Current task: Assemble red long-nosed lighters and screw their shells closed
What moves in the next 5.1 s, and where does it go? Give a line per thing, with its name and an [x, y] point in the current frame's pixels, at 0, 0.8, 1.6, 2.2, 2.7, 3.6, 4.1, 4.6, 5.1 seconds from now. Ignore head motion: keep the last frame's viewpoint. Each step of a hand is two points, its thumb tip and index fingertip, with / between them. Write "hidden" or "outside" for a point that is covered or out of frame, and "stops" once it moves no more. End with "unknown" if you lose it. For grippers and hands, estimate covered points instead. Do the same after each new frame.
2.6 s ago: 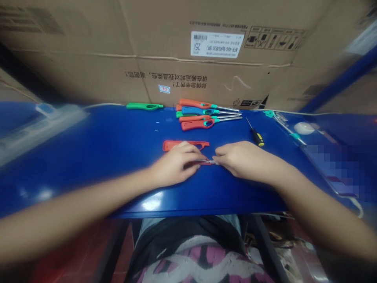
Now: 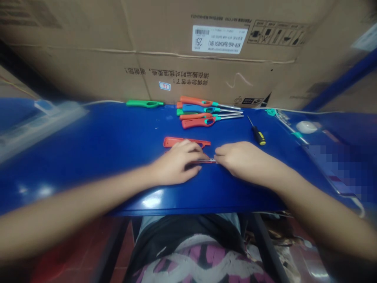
open red lighter body with metal nozzle: [204, 161] [202, 159] [196, 158] stops
left hand: [199, 168]/[209, 162] [194, 156]/[208, 158] [183, 161]/[187, 161] [187, 160]/[189, 161] [188, 156]/[191, 155] [188, 154]/[195, 154] [185, 153]/[191, 155] [187, 153]/[187, 154] [194, 160]/[196, 160]
right hand: [224, 162]/[223, 167] [212, 160]/[216, 161] [210, 166]/[204, 166] [210, 163]/[208, 164] [206, 162]/[210, 163] [205, 162]/[210, 162] [206, 160]/[210, 161] [205, 160]/[209, 161] [204, 161]/[207, 161]

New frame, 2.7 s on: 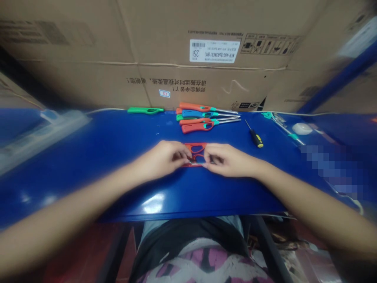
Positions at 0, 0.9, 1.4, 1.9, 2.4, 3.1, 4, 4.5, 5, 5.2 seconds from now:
left hand: [189, 160]/[192, 159] [188, 158]/[195, 158] [185, 158]/[191, 159] [187, 157]/[188, 158] [194, 164]/[197, 163] [196, 164]/[196, 164] [197, 169]/[194, 162] [195, 168]/[198, 163] [192, 169]/[196, 162] [193, 170]/[197, 164]

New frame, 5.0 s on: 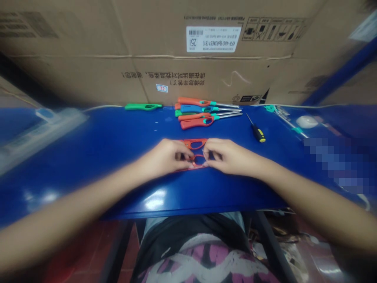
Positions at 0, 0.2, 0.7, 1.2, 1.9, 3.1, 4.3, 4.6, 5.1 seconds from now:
open red lighter body with metal nozzle: [197, 162] [197, 162] [196, 164] [197, 162] [200, 162] [200, 161] [204, 156] stops
right hand: [206, 163]/[209, 161] [205, 164]/[207, 163] [204, 161]/[202, 164] [207, 160]/[205, 162] [209, 162]/[209, 165] [212, 161]/[206, 165] [215, 159]/[216, 159] [248, 112]/[243, 113] [264, 116]/[261, 112]

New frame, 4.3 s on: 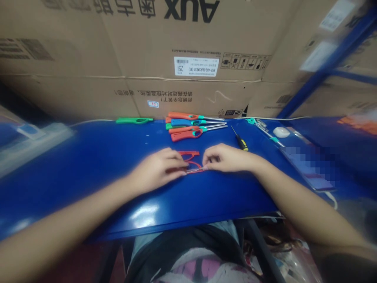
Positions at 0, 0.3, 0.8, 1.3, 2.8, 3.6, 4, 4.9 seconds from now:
open red lighter body with metal nozzle: [194, 167] [193, 167] [193, 167] [193, 168] [191, 169] [189, 172] stops
teal plastic trigger: [251, 121] [250, 121] [250, 121] [246, 125] [201, 155] [191, 166] [188, 171] [186, 172]
left hand: [183, 173]/[189, 167] [183, 173]/[187, 172] [183, 173]/[187, 174] [184, 177]/[186, 178] [180, 174]/[183, 168] [181, 178]/[185, 170] [182, 180]/[187, 171] [184, 181]/[186, 171]
right hand: [203, 169]/[205, 169] [232, 125]/[228, 126] [246, 128]/[244, 124] [244, 129]/[239, 124] [207, 158]/[208, 159] [201, 167]/[200, 169] [199, 173]/[200, 176] [199, 175]/[202, 180]

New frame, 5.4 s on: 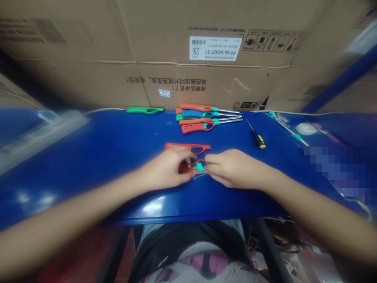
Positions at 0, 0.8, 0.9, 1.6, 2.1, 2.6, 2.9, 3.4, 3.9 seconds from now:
open red lighter body with metal nozzle: [198, 167] [199, 166] [199, 165] [199, 164] [199, 163] [199, 163] [199, 163] [201, 162] [203, 160]
left hand: [193, 173]/[200, 162] [198, 170]/[195, 169] [197, 170]/[195, 169] [197, 168]/[196, 163] [196, 163]/[197, 161] [196, 163]/[198, 161] [196, 162]/[199, 154] [196, 167]/[199, 158] [196, 165]/[201, 157]
right hand: [210, 172]/[213, 175] [210, 170]/[208, 168] [210, 171]/[208, 168] [209, 169]/[207, 168] [209, 169]/[206, 167] [209, 168]/[204, 169] [213, 170]/[209, 171] [212, 161]/[215, 161] [212, 162]/[213, 161]

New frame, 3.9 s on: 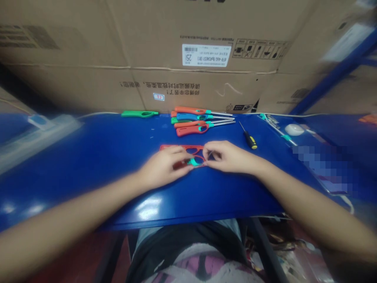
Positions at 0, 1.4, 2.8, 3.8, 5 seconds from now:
small silver and white lighter part: hidden [266, 120] [190, 156] [189, 154] [192, 158]
left hand: [190, 167]/[195, 159] [185, 170]/[200, 162] [189, 155]/[190, 164] [190, 154]/[188, 159] [192, 160]/[191, 159]
right hand: [206, 163]/[207, 162] [263, 124]/[261, 123] [196, 159]/[195, 148] [203, 167]/[203, 168] [196, 162]/[201, 164]

